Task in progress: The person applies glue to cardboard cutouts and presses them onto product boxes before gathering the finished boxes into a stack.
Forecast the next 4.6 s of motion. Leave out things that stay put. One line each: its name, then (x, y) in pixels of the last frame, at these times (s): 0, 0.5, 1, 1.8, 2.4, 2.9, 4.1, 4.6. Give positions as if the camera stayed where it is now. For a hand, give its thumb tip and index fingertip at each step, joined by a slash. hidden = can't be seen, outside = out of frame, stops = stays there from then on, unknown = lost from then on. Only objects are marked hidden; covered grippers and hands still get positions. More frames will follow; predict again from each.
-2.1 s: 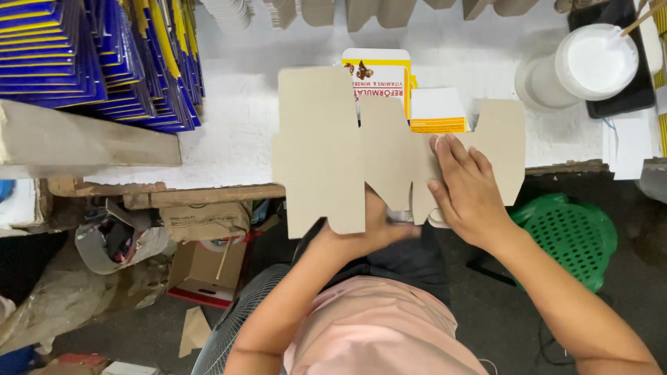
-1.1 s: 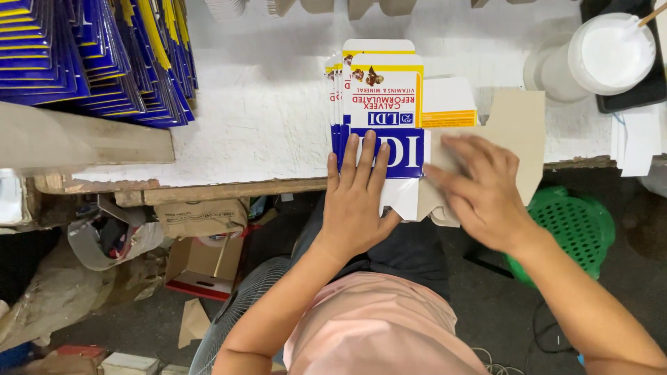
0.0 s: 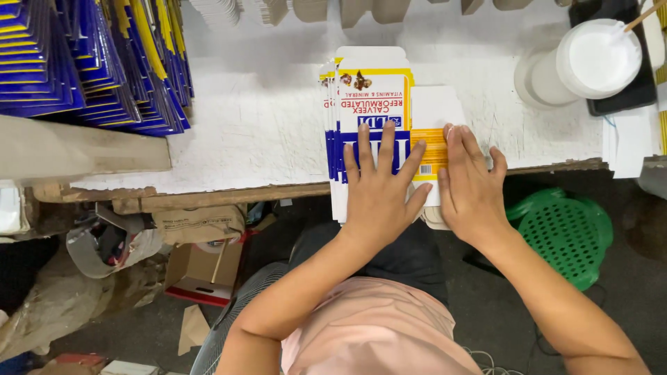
left hand: (429, 187)/(421, 143) (429, 189)/(422, 143) (428, 189)/(422, 142) (384, 212)/(346, 141) (391, 209)/(373, 146) (388, 209)/(375, 146) (398, 196)/(375, 145) (429, 190)/(425, 141)

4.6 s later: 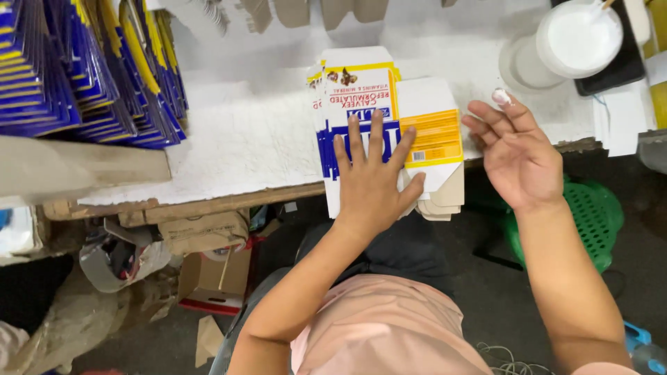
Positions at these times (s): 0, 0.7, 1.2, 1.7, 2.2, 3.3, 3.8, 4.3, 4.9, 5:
stack of folded LDI cartons: (384, 138) (384, 138) (384, 138) (384, 138) (384, 138) (382, 128) (382, 108) (394, 96) (396, 85) (394, 81)
left hand: (420, 175)/(410, 127) (422, 178)/(411, 131) (425, 179)/(416, 132) (423, 178)/(412, 131) (420, 176)/(410, 129) (405, 206)/(387, 171) (346, 129)/(318, 105) (344, 139)/(282, 68) (332, 129)/(292, 52) (322, 121)/(297, 65)
right hand: (503, 138)/(496, 96) (584, 176)/(621, 167) (575, 180)/(640, 149) (585, 172)/(628, 150) (575, 191)/(604, 150) (420, 139)/(439, 90) (421, 138)/(446, 76) (435, 133)/(546, 27) (448, 129)/(541, 30) (452, 114)/(560, 46)

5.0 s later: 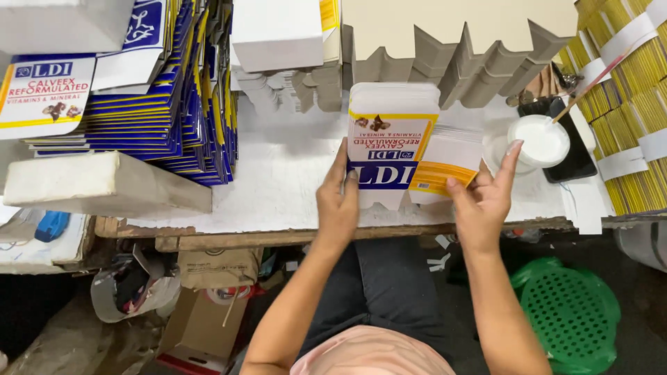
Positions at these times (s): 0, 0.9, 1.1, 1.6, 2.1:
left hand: (356, 175)/(344, 137) (388, 178)/(371, 156) (364, 166)/(369, 162) (347, 170)/(366, 167) (338, 167)/(353, 169)
right hand: (450, 180)/(518, 142) (440, 181)/(465, 137) (441, 187)/(472, 140) (474, 167)/(495, 132) (450, 175)/(488, 130)

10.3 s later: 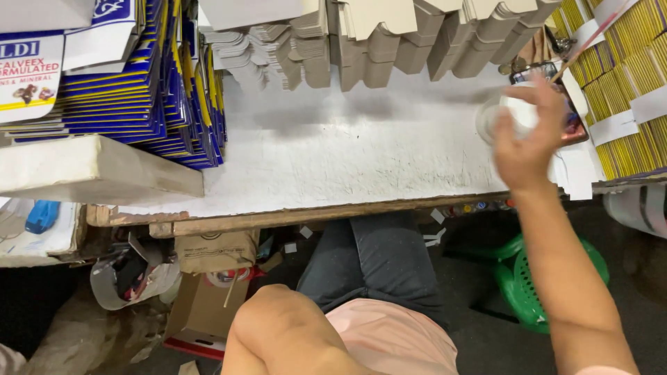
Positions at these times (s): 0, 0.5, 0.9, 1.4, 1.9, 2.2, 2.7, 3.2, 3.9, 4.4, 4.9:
printed LDI carton blank: (438, 8) outside (451, 1) (457, 5) (381, 143) (379, 177) (379, 178) (379, 180) (380, 188) stops
right hand: (512, 109)/(531, 82) (464, 30)/outside (448, 23)/outside (451, 19)/outside (396, 194)/(391, 173) (396, 205)/(410, 167) (525, 162)/(566, 126) (518, 144)/(534, 129) (512, 163)/(500, 152) (391, 192)/(379, 180) (405, 218)/(390, 204)

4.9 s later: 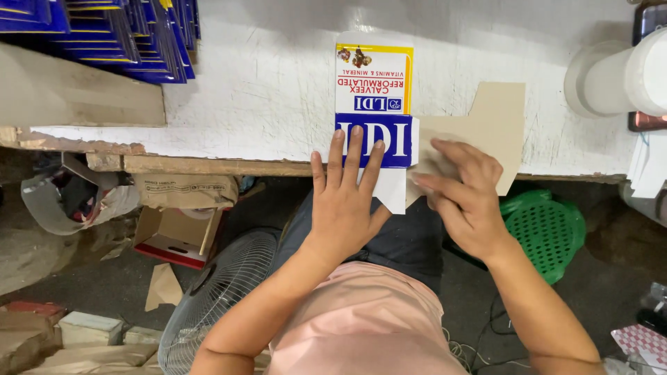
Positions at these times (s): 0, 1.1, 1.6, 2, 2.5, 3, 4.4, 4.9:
printed LDI carton blank: (412, 135) (388, 129) (388, 129) (388, 129) (388, 129) (388, 129) hidden hidden
printed LDI carton blank: hidden hidden hidden hidden (380, 143) (404, 148) (397, 147) (385, 139)
left hand: (388, 207)/(378, 142) (414, 178)/(410, 130) (409, 176)/(406, 128) (407, 174)/(400, 127) (406, 182)/(402, 158) (386, 212)/(371, 146) (392, 207)/(372, 146) (411, 190)/(408, 143)
right hand: (441, 186)/(425, 165) (527, 60)/(563, 6) unknown

